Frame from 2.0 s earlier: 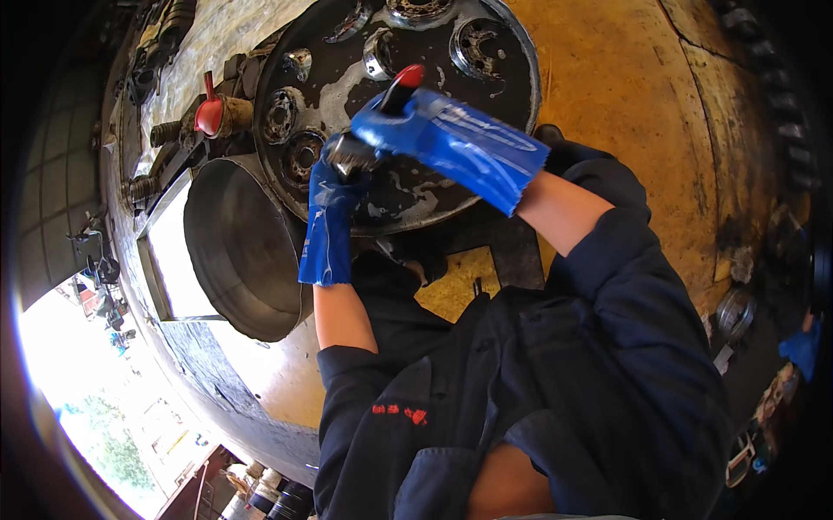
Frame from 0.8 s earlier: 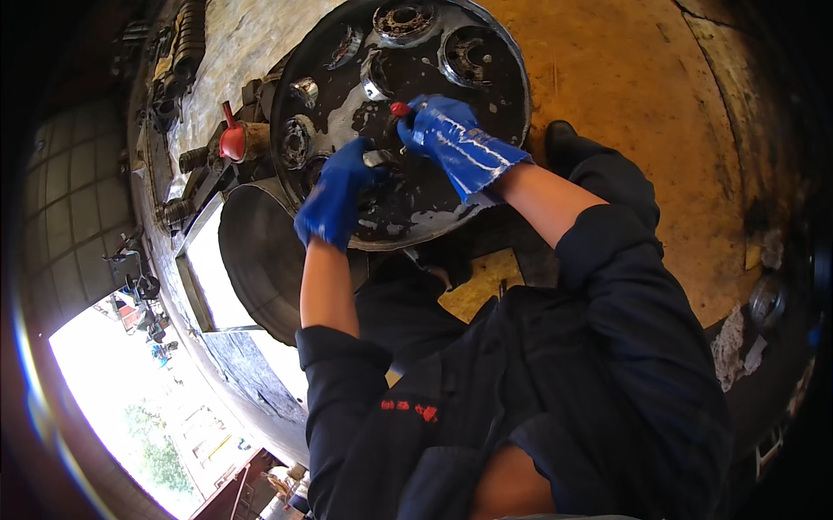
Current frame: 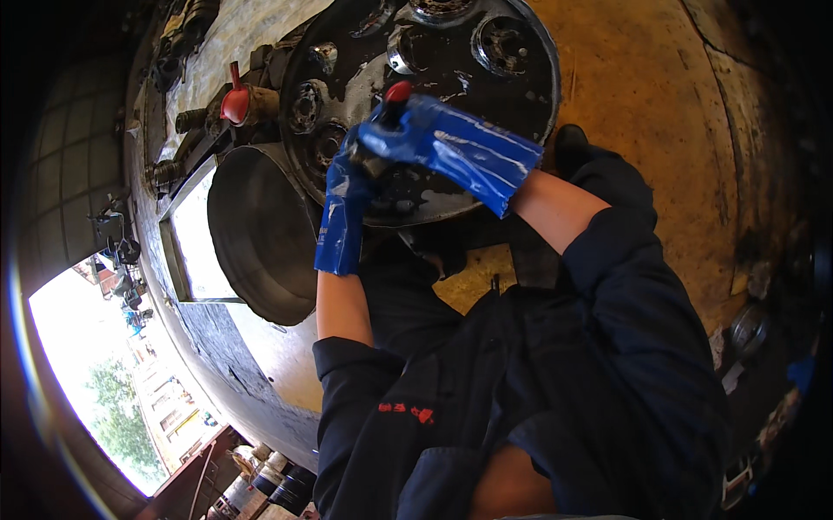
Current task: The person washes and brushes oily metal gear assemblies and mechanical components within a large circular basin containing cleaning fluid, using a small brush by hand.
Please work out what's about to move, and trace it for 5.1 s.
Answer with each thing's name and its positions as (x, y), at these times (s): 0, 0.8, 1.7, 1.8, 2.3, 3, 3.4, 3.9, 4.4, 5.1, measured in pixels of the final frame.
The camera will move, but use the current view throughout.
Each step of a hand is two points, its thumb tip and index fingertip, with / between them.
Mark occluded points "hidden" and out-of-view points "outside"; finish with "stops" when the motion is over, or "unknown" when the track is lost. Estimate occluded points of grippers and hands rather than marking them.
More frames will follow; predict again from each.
black brush with red-tipped handle: (387, 123) (396, 130) (433, 98) (439, 92) (421, 106) (389, 126) (421, 103) (371, 137) (406, 119) (416, 101)
round steel gear housing with bolt holes: (372, 166) (374, 158) (383, 139) (386, 138) (374, 145) (370, 150) (396, 133) (359, 157) (378, 148) (393, 139)
left hand: (393, 172)/(367, 123) (379, 167)/(369, 125) (401, 145)/(389, 107) (398, 147)/(388, 107) (375, 162)/(363, 120) (383, 155)/(371, 120) (400, 143)/(390, 119) (385, 154)/(366, 122) (384, 159)/(366, 116) (401, 150)/(386, 111)
right hand: (375, 133)/(387, 131) (389, 129)/(399, 130) (424, 92)/(439, 94) (427, 86)/(442, 85) (409, 105)/(424, 105) (374, 125)/(382, 129) (414, 99)/(429, 96) (357, 133)/(358, 124) (387, 127)/(399, 131) (407, 109)/(421, 108)

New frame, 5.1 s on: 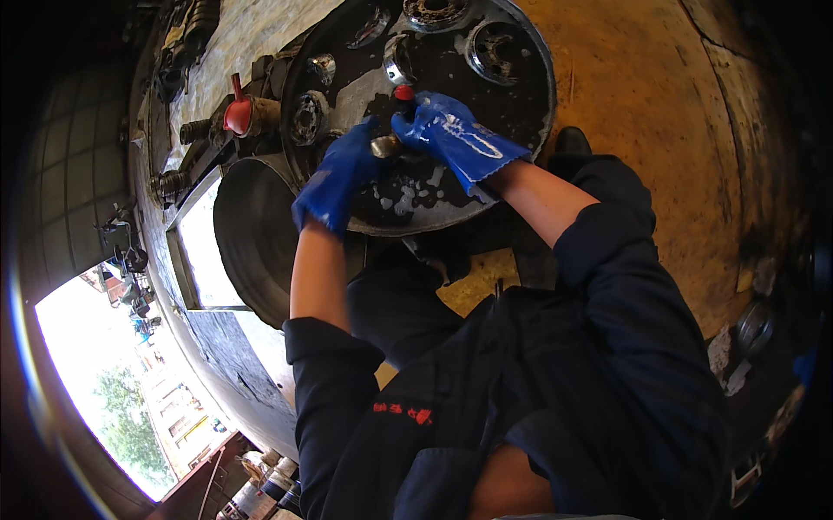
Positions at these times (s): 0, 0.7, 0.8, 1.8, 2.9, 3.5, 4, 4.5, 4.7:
black brush with red-tipped handle: (406, 113) (372, 146) (414, 112) (407, 99) (416, 113) (408, 112) (408, 130) (398, 132) (409, 128)
round steel gear housing with bolt holes: (387, 152) (365, 171) (378, 156) (370, 163) (377, 153) (375, 178) (391, 171) (381, 175) (402, 160)
left hand: (395, 162)/(378, 124) (377, 172)/(365, 141) (373, 172)/(357, 138) (373, 173)/(357, 141) (374, 169)/(368, 134) (367, 171)/(374, 166) (363, 160)/(376, 152) (344, 170)/(359, 158) (375, 162)/(364, 139)
right hand: (398, 122)/(411, 119) (366, 159)/(367, 142) (394, 123)/(403, 117) (387, 113)/(396, 117) (412, 118)/(424, 107) (399, 122)/(405, 129) (405, 140)/(407, 141) (403, 136)/(400, 140) (411, 125)/(406, 130)

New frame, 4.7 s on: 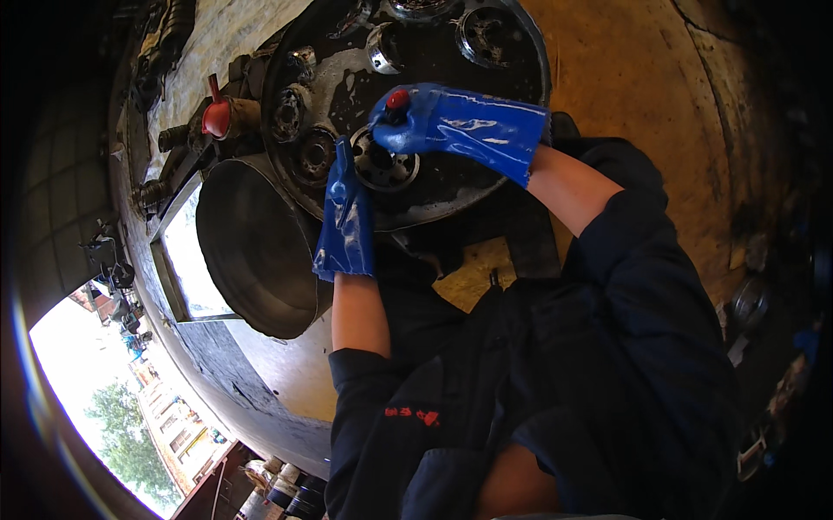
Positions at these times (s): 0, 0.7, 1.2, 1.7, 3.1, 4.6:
black brush with red-tipped handle: (391, 125) (396, 111) (403, 143) (387, 142) (414, 129) (399, 132)
round steel gear housing with bolt holes: (385, 159) (381, 164) (371, 168) (379, 172) (379, 162) (378, 163)
left hand: (358, 163)/(344, 141) (354, 159)/(352, 144) (354, 168)/(340, 148) (351, 149)/(363, 157) (344, 140)/(366, 148) (346, 160)/(335, 138)
right hand: (392, 121)/(387, 127) (384, 143)/(385, 139) (401, 155)/(403, 147) (383, 158)/(396, 153) (396, 131)/(411, 127) (393, 141)/(388, 131)

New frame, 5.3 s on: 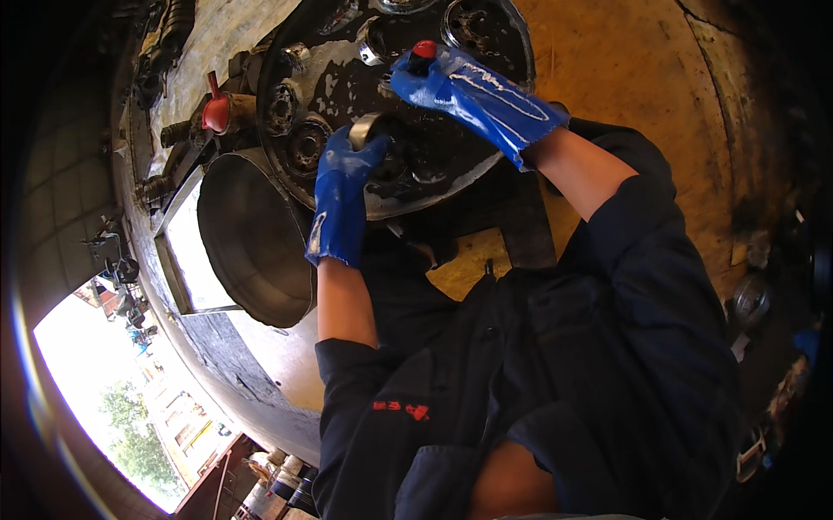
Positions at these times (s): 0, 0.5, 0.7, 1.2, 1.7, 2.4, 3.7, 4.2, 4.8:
black brush with red-tipped handle: (409, 74) (407, 103) (399, 109) (405, 100) (417, 98) (413, 93) (404, 86) (417, 81) (410, 91)
round steel gear housing with bolt holes: (377, 138) (381, 141) (371, 140) (364, 147) (363, 161) (363, 161) (363, 161) (365, 170) (363, 163)
left hand: (386, 141)/(370, 136) (357, 155)/(355, 107) (360, 156)/(347, 110) (346, 169)/(316, 135) (306, 148)/(315, 139) (271, 173)/(287, 153) (315, 150)/(324, 155) (332, 190)/(346, 160) (334, 187)/(324, 147)
right hand: (397, 80)/(402, 86) (404, 121)/(415, 115) (393, 127)/(404, 124) (399, 106)/(409, 91) (408, 105)/(414, 90) (400, 99)/(417, 90) (390, 105)/(402, 101) (405, 89)/(421, 96) (404, 101)/(412, 97)

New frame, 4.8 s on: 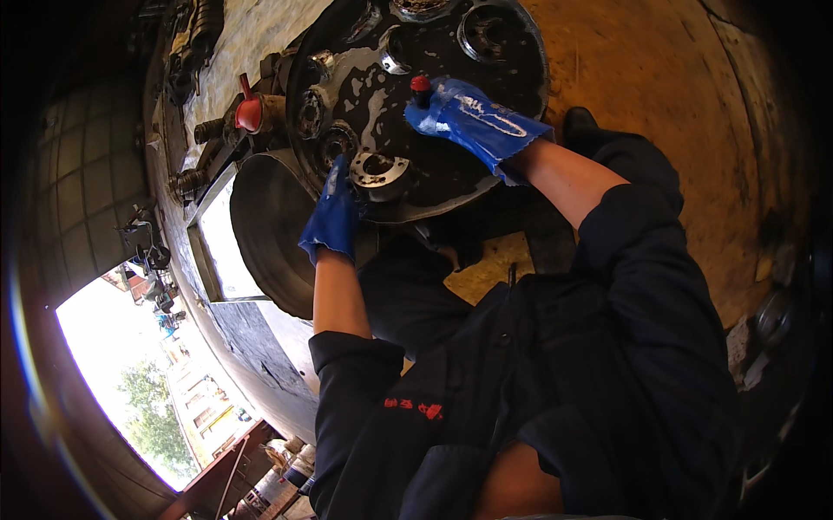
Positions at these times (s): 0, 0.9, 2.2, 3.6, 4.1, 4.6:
black brush with red-tipped handle: (422, 104) (444, 98) (413, 95) (427, 159) (417, 124) (426, 122)
round steel gear housing with bolt holes: (379, 175) (394, 148) (401, 148) (390, 152) (384, 145) (385, 147)
left hand: (356, 196)/(345, 158) (364, 148)/(365, 143) (362, 133)/(382, 127) (369, 128)/(383, 129) (381, 130)/(378, 134) (386, 126)/(379, 130)
right hand: (416, 115)/(425, 110) (430, 101)/(428, 101) (397, 106)/(402, 112) (397, 157)/(401, 141) (426, 139)/(421, 135) (435, 129)/(417, 126)

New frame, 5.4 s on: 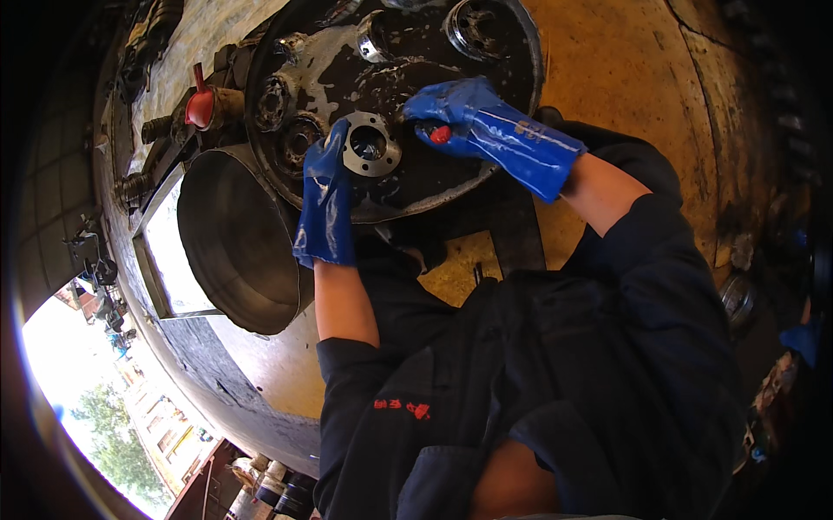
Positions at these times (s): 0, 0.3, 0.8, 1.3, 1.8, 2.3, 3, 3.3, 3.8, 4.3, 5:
black brush with red-tipped handle: (427, 130) (408, 158) (387, 140) (451, 83) (410, 114) (415, 120) (404, 146) (403, 160) (460, 81) (415, 114) (391, 143)
round steel gear housing with bolt holes: (368, 144) (371, 144) (379, 155) (388, 148) (386, 151) (393, 147) (387, 148) (385, 149) (394, 148) (387, 153) (388, 157)
left hand: (344, 127)/(350, 127) (343, 121)/(358, 122) (351, 122)/(367, 131) (361, 123)/(370, 131) (362, 127)/(370, 137) (366, 128)/(373, 138) (361, 121)/(372, 134) (364, 120)/(376, 135) (368, 121)/(377, 134) (362, 126)/(372, 136) (365, 125)/(374, 140)
right hand: (427, 124)/(418, 115) (378, 154)/(366, 134) (383, 144)/(389, 126) (449, 109)/(445, 104) (417, 126)/(406, 136) (419, 122)/(425, 114) (408, 156)/(406, 137) (406, 159)/(388, 145) (440, 95)/(463, 116) (416, 126)/(397, 120) (396, 143)/(406, 131)

